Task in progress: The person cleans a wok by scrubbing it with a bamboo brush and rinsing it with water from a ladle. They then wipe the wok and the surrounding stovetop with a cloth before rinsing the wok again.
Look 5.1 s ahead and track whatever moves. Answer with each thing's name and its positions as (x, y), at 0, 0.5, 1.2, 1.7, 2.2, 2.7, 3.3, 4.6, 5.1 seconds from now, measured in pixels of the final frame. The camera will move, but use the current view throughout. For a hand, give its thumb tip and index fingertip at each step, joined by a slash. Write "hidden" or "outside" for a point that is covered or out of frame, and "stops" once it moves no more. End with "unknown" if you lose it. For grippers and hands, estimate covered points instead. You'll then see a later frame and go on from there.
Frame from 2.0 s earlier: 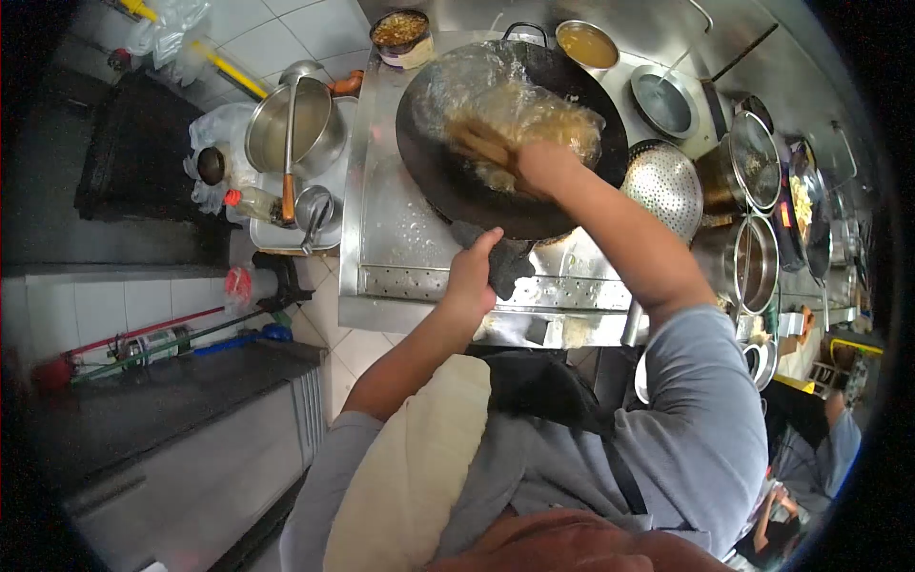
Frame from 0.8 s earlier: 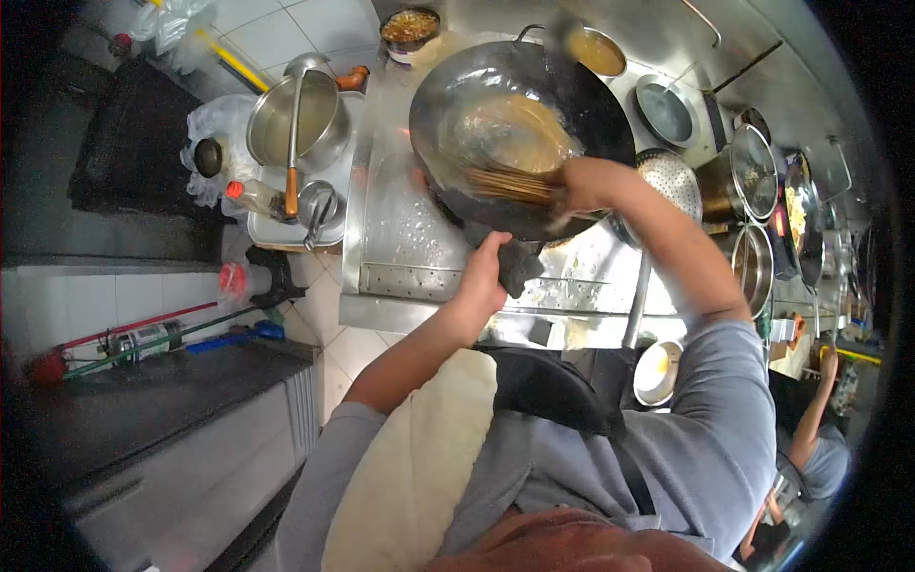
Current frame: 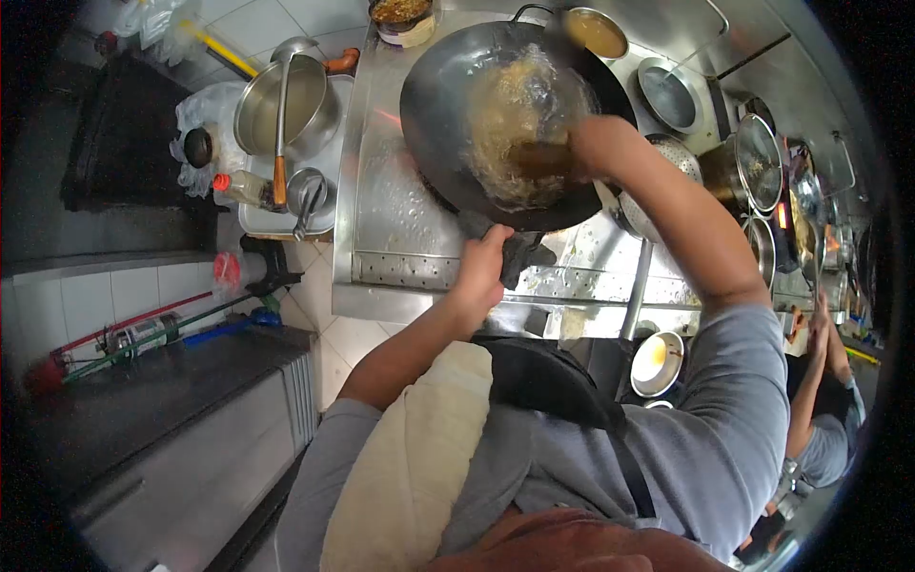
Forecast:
bamboo wok brush: (552, 157) (529, 130) (484, 141) (483, 113) (534, 71) (575, 100) (630, 156) (529, 166) (538, 178)
right hand: (584, 166)/(586, 152) (556, 149)/(563, 135) (521, 166)/(511, 139) (514, 131)/(516, 121) (557, 97)/(561, 95) (593, 118)/(603, 118) (667, 183)/(671, 175) (565, 177)/(574, 167) (583, 193)/(586, 178)

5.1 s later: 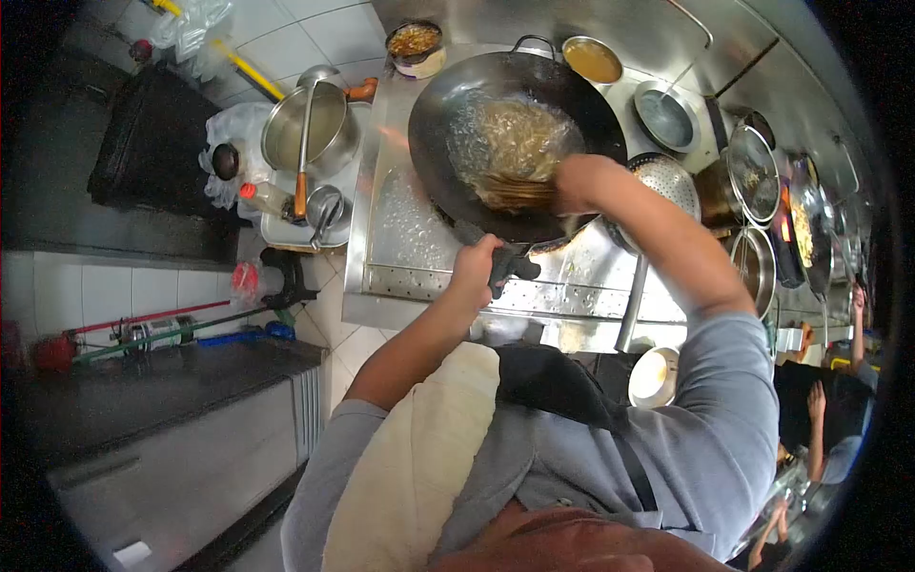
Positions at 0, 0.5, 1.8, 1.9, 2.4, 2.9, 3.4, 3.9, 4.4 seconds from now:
black wok: (518, 146) (516, 144) (498, 193) (496, 200) (518, 189) (583, 179) (504, 184) (518, 149) (519, 148)
bamboo wok brush: (526, 192) (492, 178) (652, 240) (636, 211) (602, 170) (631, 189) (682, 106) (487, 151) (544, 103)
dark grey cloth: (509, 266) (509, 264) (470, 347) (462, 357) (482, 316) (583, 293) (464, 321) (509, 261) (505, 262)
left hand: (498, 234)/(502, 241) (497, 232)/(503, 242) (466, 318)/(472, 326) (462, 329)/(467, 334) (506, 324)/(498, 311) (592, 333)/(540, 302) (453, 286)/(461, 291) (503, 238)/(508, 240) (496, 238)/(509, 242)
right hand: (567, 203)/(571, 191) (530, 198)/(528, 179) (641, 300)/(658, 266) (637, 267)/(660, 226) (617, 211)/(621, 170) (624, 237)/(643, 199) (678, 140)/(699, 110) (512, 193)/(512, 165) (544, 141)/(558, 117)

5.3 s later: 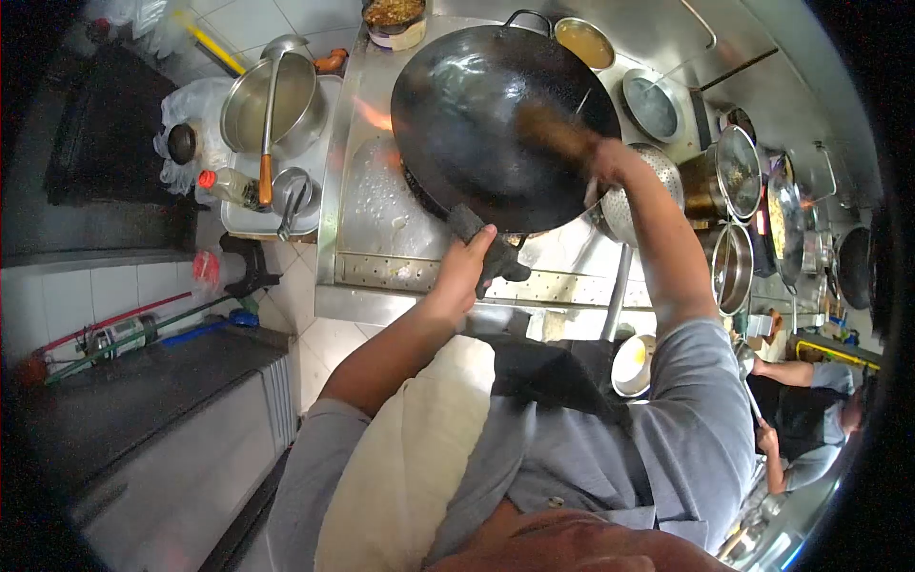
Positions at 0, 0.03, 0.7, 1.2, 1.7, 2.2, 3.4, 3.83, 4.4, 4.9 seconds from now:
bamboo wok brush: (563, 136) (590, 102) (622, 103) (570, 324) (398, 272) (589, 290) (573, 286) stops
dark grey cloth: (495, 255) (495, 254) (414, 325) (405, 315) (396, 359) (383, 401) (403, 313) stops
steel ladle with wooden handle: (269, 117) (269, 117) (269, 117) (269, 117) (269, 117) (269, 117) (269, 117) (274, 114) (341, 60) (679, 162)
left hand: (490, 223)/(493, 230) (490, 224)/(492, 231) (408, 333)/(408, 313) (395, 315)/(383, 300) (398, 374)/(388, 360) (391, 412)/(379, 402) (363, 306)/(358, 287) (283, 191)/(262, 179) (373, 199)/(373, 193) (446, 396)/(465, 365)
right hand: (584, 174)/(578, 135) (590, 157)/(592, 119) (616, 141)/(641, 111) (550, 371)/(580, 343) (441, 303)/(426, 272) (623, 308)/(619, 291) (485, 394)/(484, 382) (518, 427)/(521, 422) (489, 361)/(514, 319) (665, 221)/(672, 217)

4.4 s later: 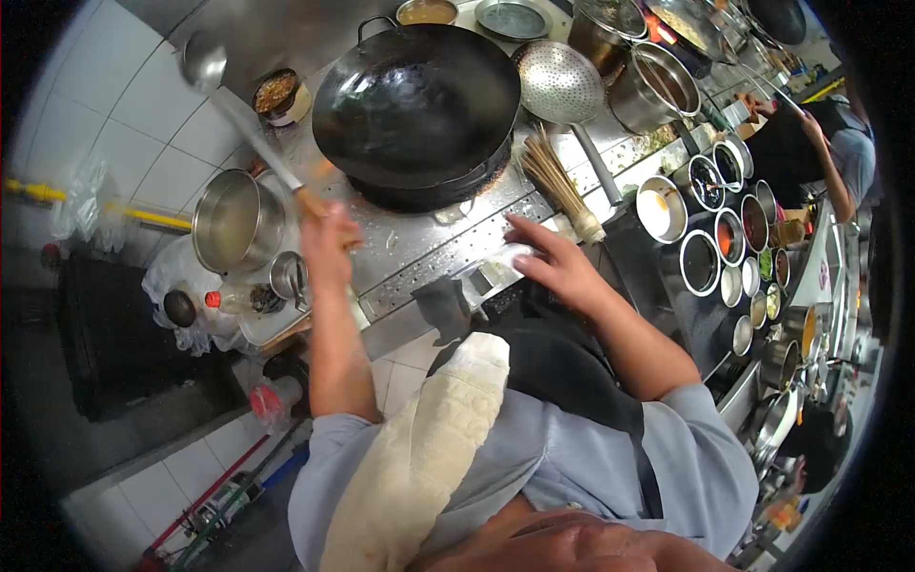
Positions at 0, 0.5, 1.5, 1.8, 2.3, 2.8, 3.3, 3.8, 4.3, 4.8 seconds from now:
steel ladle with wooden handle: (260, 143) (554, 36) (554, 0) (549, 28) (535, 9) outside (542, 29) (536, 2) outside (537, 34)
left hand: (342, 203)/(340, 202) (501, 305)/(496, 269) (525, 271)/(515, 242) (521, 285)/(508, 256) (516, 298)/(502, 272) (512, 297)/(497, 268) (523, 301)/(502, 276) (514, 307)/(495, 284) (503, 315)/(485, 291) (510, 318)/(495, 297)
right hand: (517, 257)/(512, 214) (576, 76)/(579, 71) (569, 1)/(574, 6) (565, 37)/(571, 41) outside/(559, 1) outside (552, 18)/(557, 22) outside/(554, 3) outside (542, 43)/(548, 49)

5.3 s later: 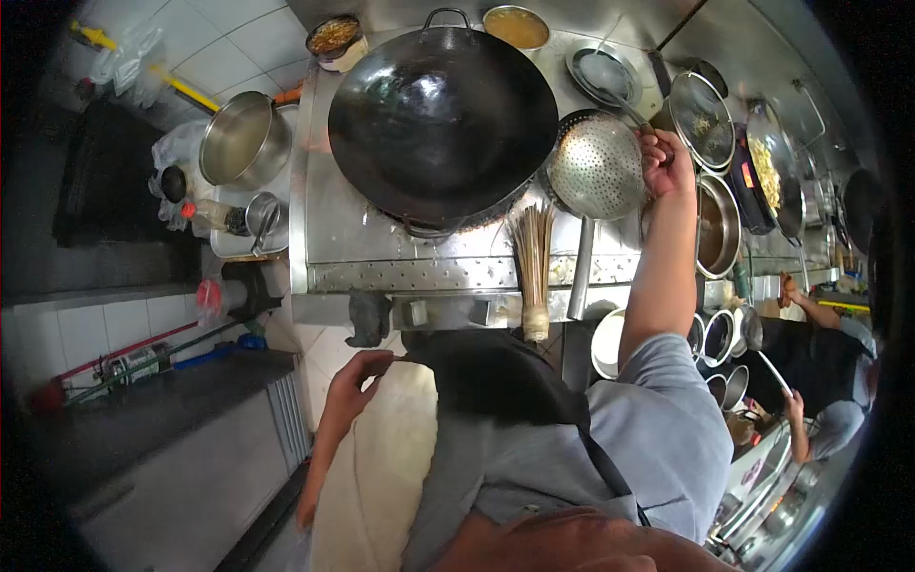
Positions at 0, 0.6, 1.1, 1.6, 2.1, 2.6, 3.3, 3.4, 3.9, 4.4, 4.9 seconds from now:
steel ladle with wooden handle: (632, 114) (603, 218) (439, 278) (565, 165) (626, 104) (619, 102) (601, 237) (569, 283) (402, 422) stops
left hand: (386, 380)/(387, 351) (358, 378)/(363, 354) (329, 395)/(334, 373) (326, 391)/(327, 371) (374, 371)/(369, 354) (386, 390)/(377, 377) (334, 384)/(334, 368) (319, 383)/(320, 368) (296, 407)/(300, 393) (304, 418)/(309, 407) (311, 391)/(320, 386)
right hand: (658, 126)/(646, 125) (656, 336)/(637, 297) (489, 398)/(487, 356) (539, 270)/(561, 234) (624, 138)/(628, 145) (643, 107)/(630, 109) (639, 295)/(604, 274) (597, 348)/(568, 324) (420, 472)/(410, 446) (428, 472)/(399, 448) (403, 475)/(403, 458)

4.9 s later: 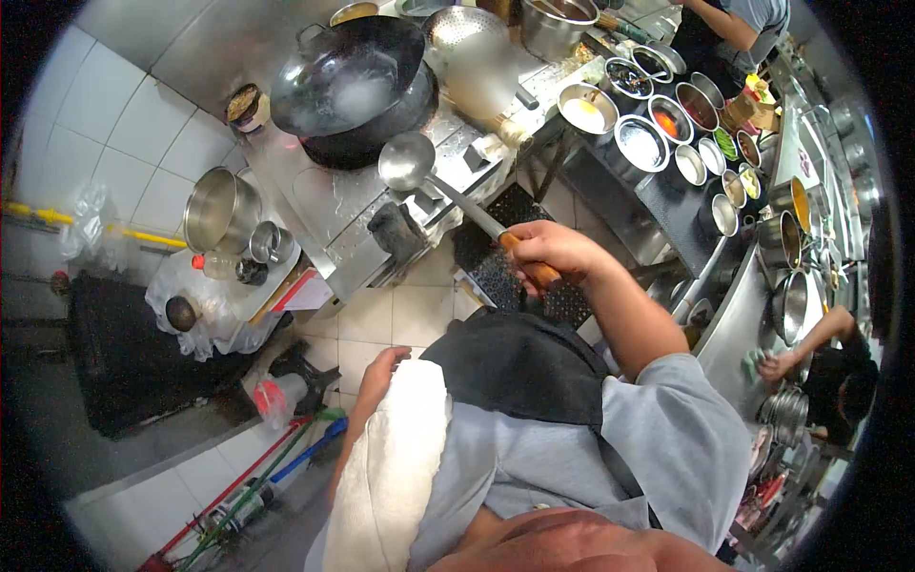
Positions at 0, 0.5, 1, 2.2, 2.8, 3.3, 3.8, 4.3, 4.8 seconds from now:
steel ladle with wooden handle: (465, 206) (351, 204) (321, 223) (313, 214) (280, 142) (299, 209) (316, 213) (316, 210) (316, 225)
left hand: (399, 360)/(404, 349) (385, 374)/(388, 362) (376, 370)/(378, 357) (372, 251)/(369, 257) (344, 178)/(348, 190) (355, 259)/(356, 269) (358, 267)/(354, 276) (364, 268)/(352, 276) (365, 288)/(357, 291)
right hand: (512, 254)/(501, 254) (431, 243)/(407, 218) (406, 284)/(391, 271) (556, 139)/(549, 135) (558, 156)/(551, 162) (558, 190)/(556, 188) (558, 212)/(563, 216) (572, 251)/(575, 254) (568, 269)/(572, 270)

